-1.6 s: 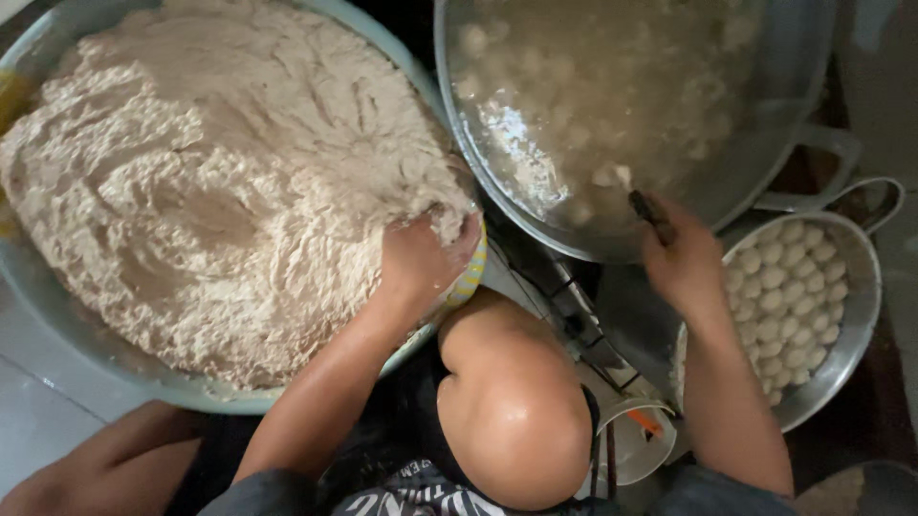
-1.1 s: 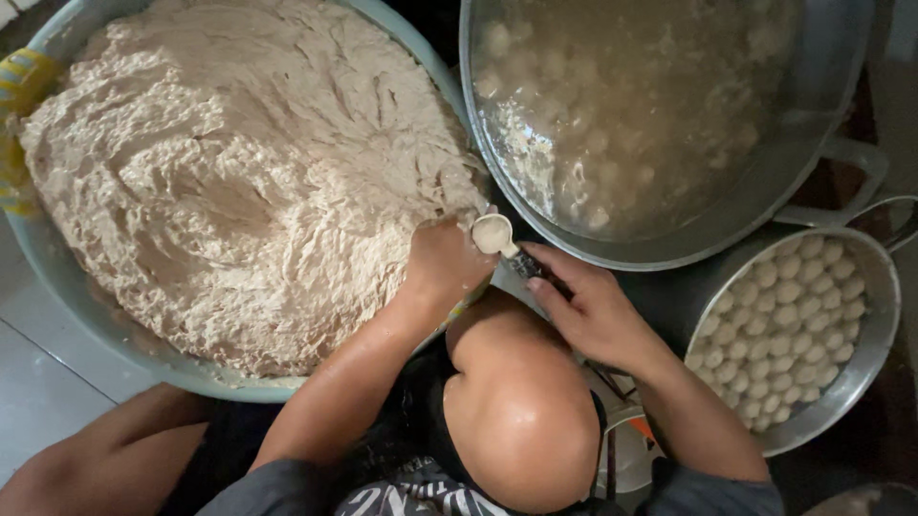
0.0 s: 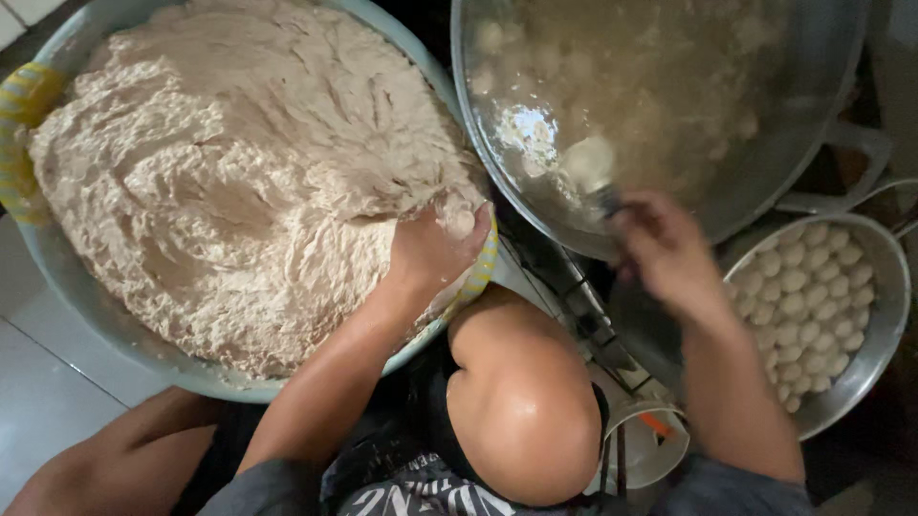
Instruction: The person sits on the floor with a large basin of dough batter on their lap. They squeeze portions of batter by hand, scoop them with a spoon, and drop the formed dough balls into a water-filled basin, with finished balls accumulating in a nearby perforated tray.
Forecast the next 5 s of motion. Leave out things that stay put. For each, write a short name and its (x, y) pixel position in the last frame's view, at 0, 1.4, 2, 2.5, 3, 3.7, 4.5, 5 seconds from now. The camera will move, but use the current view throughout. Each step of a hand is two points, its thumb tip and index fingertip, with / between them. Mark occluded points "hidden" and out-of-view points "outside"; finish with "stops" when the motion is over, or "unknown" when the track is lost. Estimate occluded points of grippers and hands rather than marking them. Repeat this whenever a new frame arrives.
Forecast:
small white scoop spoon with black handle: (604, 192) (517, 250) (652, 208) (525, 250) (553, 172) (662, 67) (558, 163) (521, 213)
left hand: (482, 210)/(453, 193) (495, 238)/(486, 227) (484, 223)/(464, 222) (495, 236)/(486, 229) (401, 108)/(342, 109) (478, 180)/(454, 179) (487, 208)/(446, 197) (484, 221)/(465, 194)
right hand: (620, 222)/(616, 209) (536, 282)/(524, 242) (653, 239)/(657, 203) (545, 281)/(537, 241) (563, 193)/(555, 189) (649, 110)/(663, 81) (569, 195)/(562, 157) (551, 238)/(542, 202)

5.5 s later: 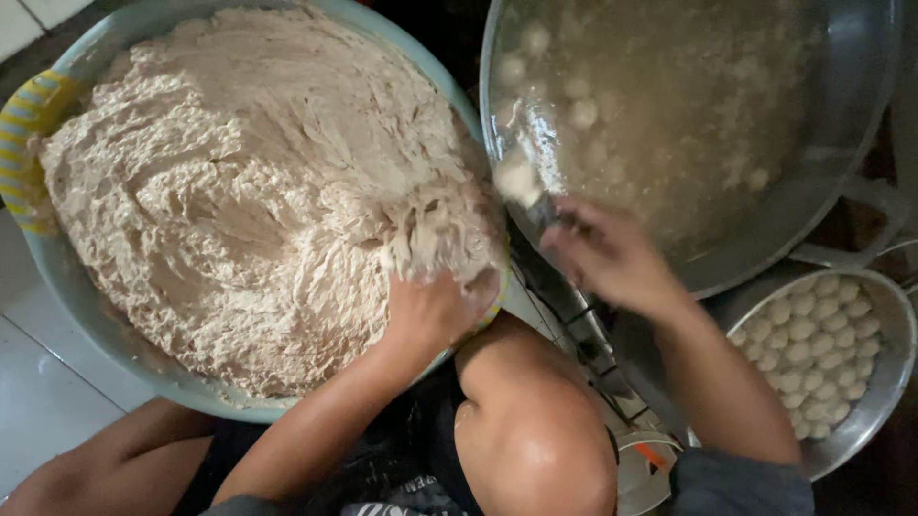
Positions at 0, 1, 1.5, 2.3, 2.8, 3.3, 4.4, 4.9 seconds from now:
small white scoop spoon with black handle: (538, 206) (513, 229) (574, 129) (501, 231) (628, 53) (526, 204) (507, 215) (576, 103)
left hand: (489, 268)/(456, 217) (488, 223)/(466, 195) (496, 221)/(459, 204) (474, 220)/(453, 202) (452, 79)/(387, 84) (484, 195)/(468, 184) (485, 203)/(475, 181) (500, 217)/(454, 195)
right hand: (560, 231)/(551, 212) (539, 259)/(533, 220) (587, 163)/(586, 120) (523, 255)/(515, 221) (644, 85)/(658, 46) (553, 229)/(545, 195) (533, 245)/(522, 204) (588, 138)/(584, 94)

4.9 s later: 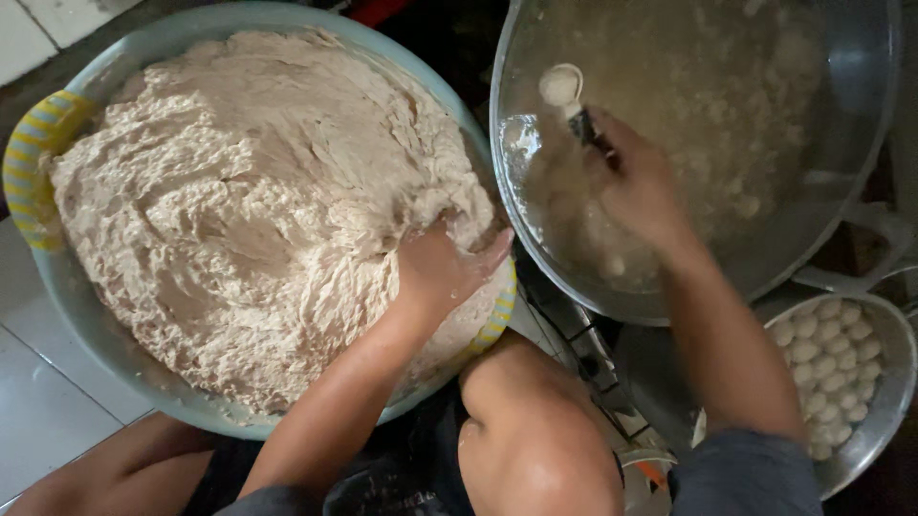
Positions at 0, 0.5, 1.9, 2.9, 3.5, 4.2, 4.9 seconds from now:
small white scoop spoon with black handle: (579, 122) (512, 236) (513, 233) (500, 241) (657, 116) (516, 245) (630, 169)
left hand: (504, 232)/(458, 210) (489, 228)/(473, 207) (488, 223)/(473, 195) (480, 228)/(467, 200) (474, 234)/(416, 222) (493, 232)/(482, 209) (488, 227)/(453, 214)
right hand: (591, 156)/(587, 113) (540, 263)/(528, 221) (541, 266)/(532, 228) (523, 272)/(517, 232) (649, 145)/(663, 109) (537, 276)/(531, 240) (630, 203)/(628, 172)

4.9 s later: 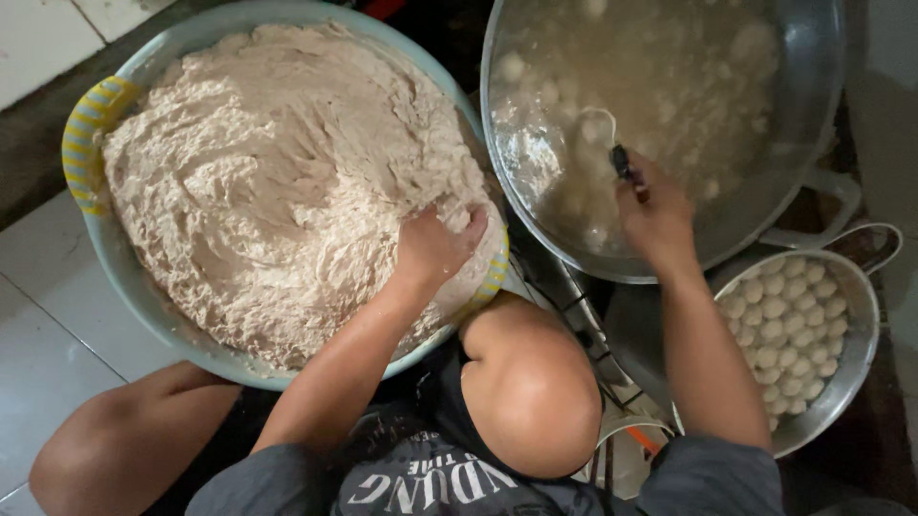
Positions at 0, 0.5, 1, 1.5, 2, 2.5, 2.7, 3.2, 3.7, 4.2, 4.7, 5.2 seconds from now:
small white scoop spoon with black handle: (617, 155) (501, 247) (552, 183) (502, 252) (633, 194) (659, 186) (539, 250) (555, 253) (568, 254) (526, 275) (598, 241) (518, 273)
left hand: (485, 211)/(452, 201) (485, 229)/(475, 213) (484, 222)/(450, 205) (488, 241)/(474, 218) (468, 249)/(415, 243) (483, 226)/(466, 207) (488, 243)/(473, 224) (495, 245)/(465, 232) (491, 250)/(479, 234) (492, 263)/(475, 239) (496, 246)/(482, 234) (493, 263)/(481, 250)
right hand: (617, 187)/(615, 158) (517, 272)/(507, 240) (563, 208)/(561, 175) (515, 275)/(508, 239) (625, 221)/(632, 199) (647, 219)/(655, 203) (570, 273)/(561, 248) (576, 278)/(568, 252) (585, 281)/(583, 253) (545, 298)/(532, 267) (597, 271)/(601, 240) (532, 296)/(520, 266)

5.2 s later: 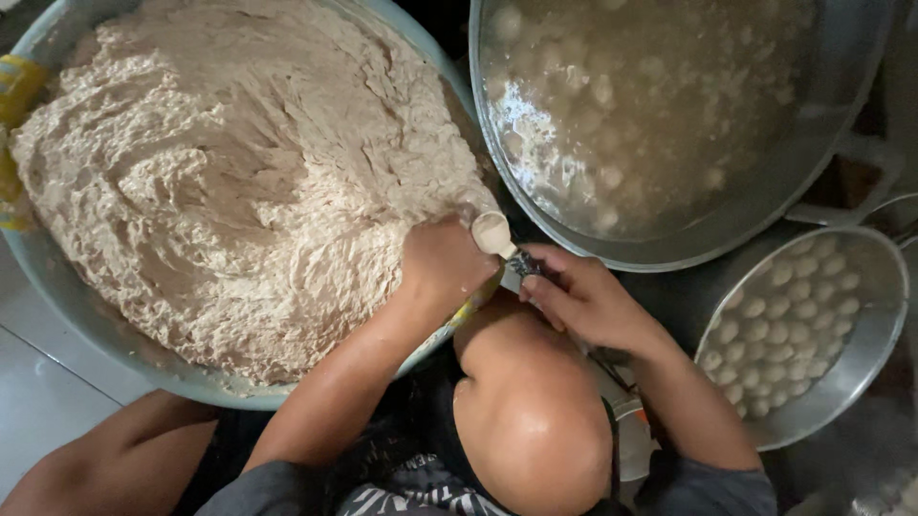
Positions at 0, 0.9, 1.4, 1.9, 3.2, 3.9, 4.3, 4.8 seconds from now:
small white scoop spoon with black handle: (515, 257) (585, 204) (488, 269) (582, 206) (576, 200) (549, 218) (663, 163) (530, 240)
left hand: (487, 246)/(473, 231) (467, 210)/(464, 190) (471, 199)/(444, 205) (467, 204)/(449, 198) (482, 216)/(458, 197) (473, 253)/(437, 217) (466, 211)/(423, 215) (490, 222)/(470, 202)
right hand: (531, 281)/(516, 249) (596, 233)/(598, 204) (515, 287)/(499, 247) (585, 242)/(592, 211) (586, 234)/(584, 205) (573, 238)/(562, 217) (675, 193)/(684, 173) (556, 268)/(548, 234)

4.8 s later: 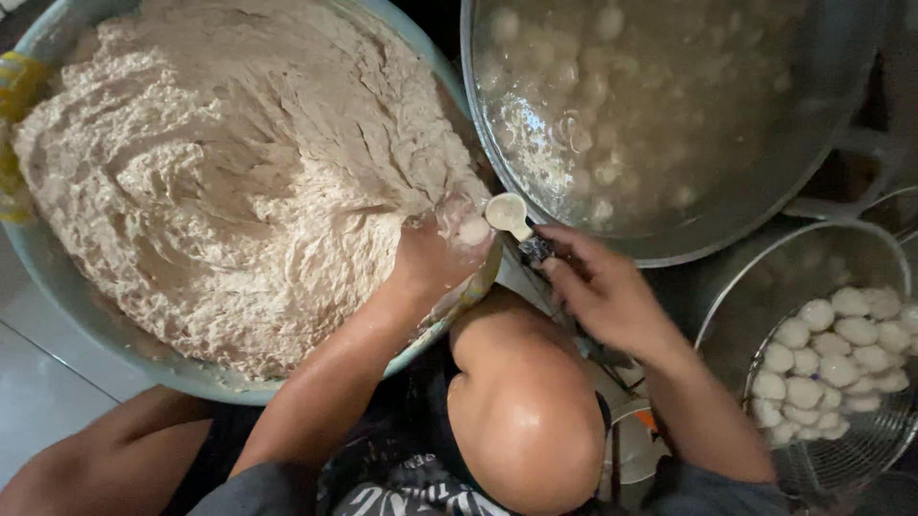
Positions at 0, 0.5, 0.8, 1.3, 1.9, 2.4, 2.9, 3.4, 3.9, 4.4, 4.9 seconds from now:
small white scoop spoon with black handle: (528, 239) (562, 221) (664, 183) (518, 250) (662, 179) (520, 255) (640, 172) (603, 193) (519, 246) (667, 155) (510, 241)
left hand: (488, 222)/(468, 202) (488, 222)/(459, 209) (480, 226)/(467, 201) (493, 234)/(481, 217) (492, 221)/(464, 218) (494, 242)/(487, 223) (459, 220)/(401, 211) (487, 208)/(465, 199) (487, 234)/(466, 216) (481, 207)/(461, 195) (490, 223)/(480, 214)
right hand: (554, 267)/(546, 233) (582, 246)/(571, 233) (659, 213)/(668, 178) (533, 276)/(523, 234) (660, 205)/(672, 166) (534, 283)/(519, 236) (632, 201)/(641, 170) (615, 226)/(614, 200) (546, 269)/(532, 239) (658, 189)/(664, 173) (529, 261)/(513, 231)

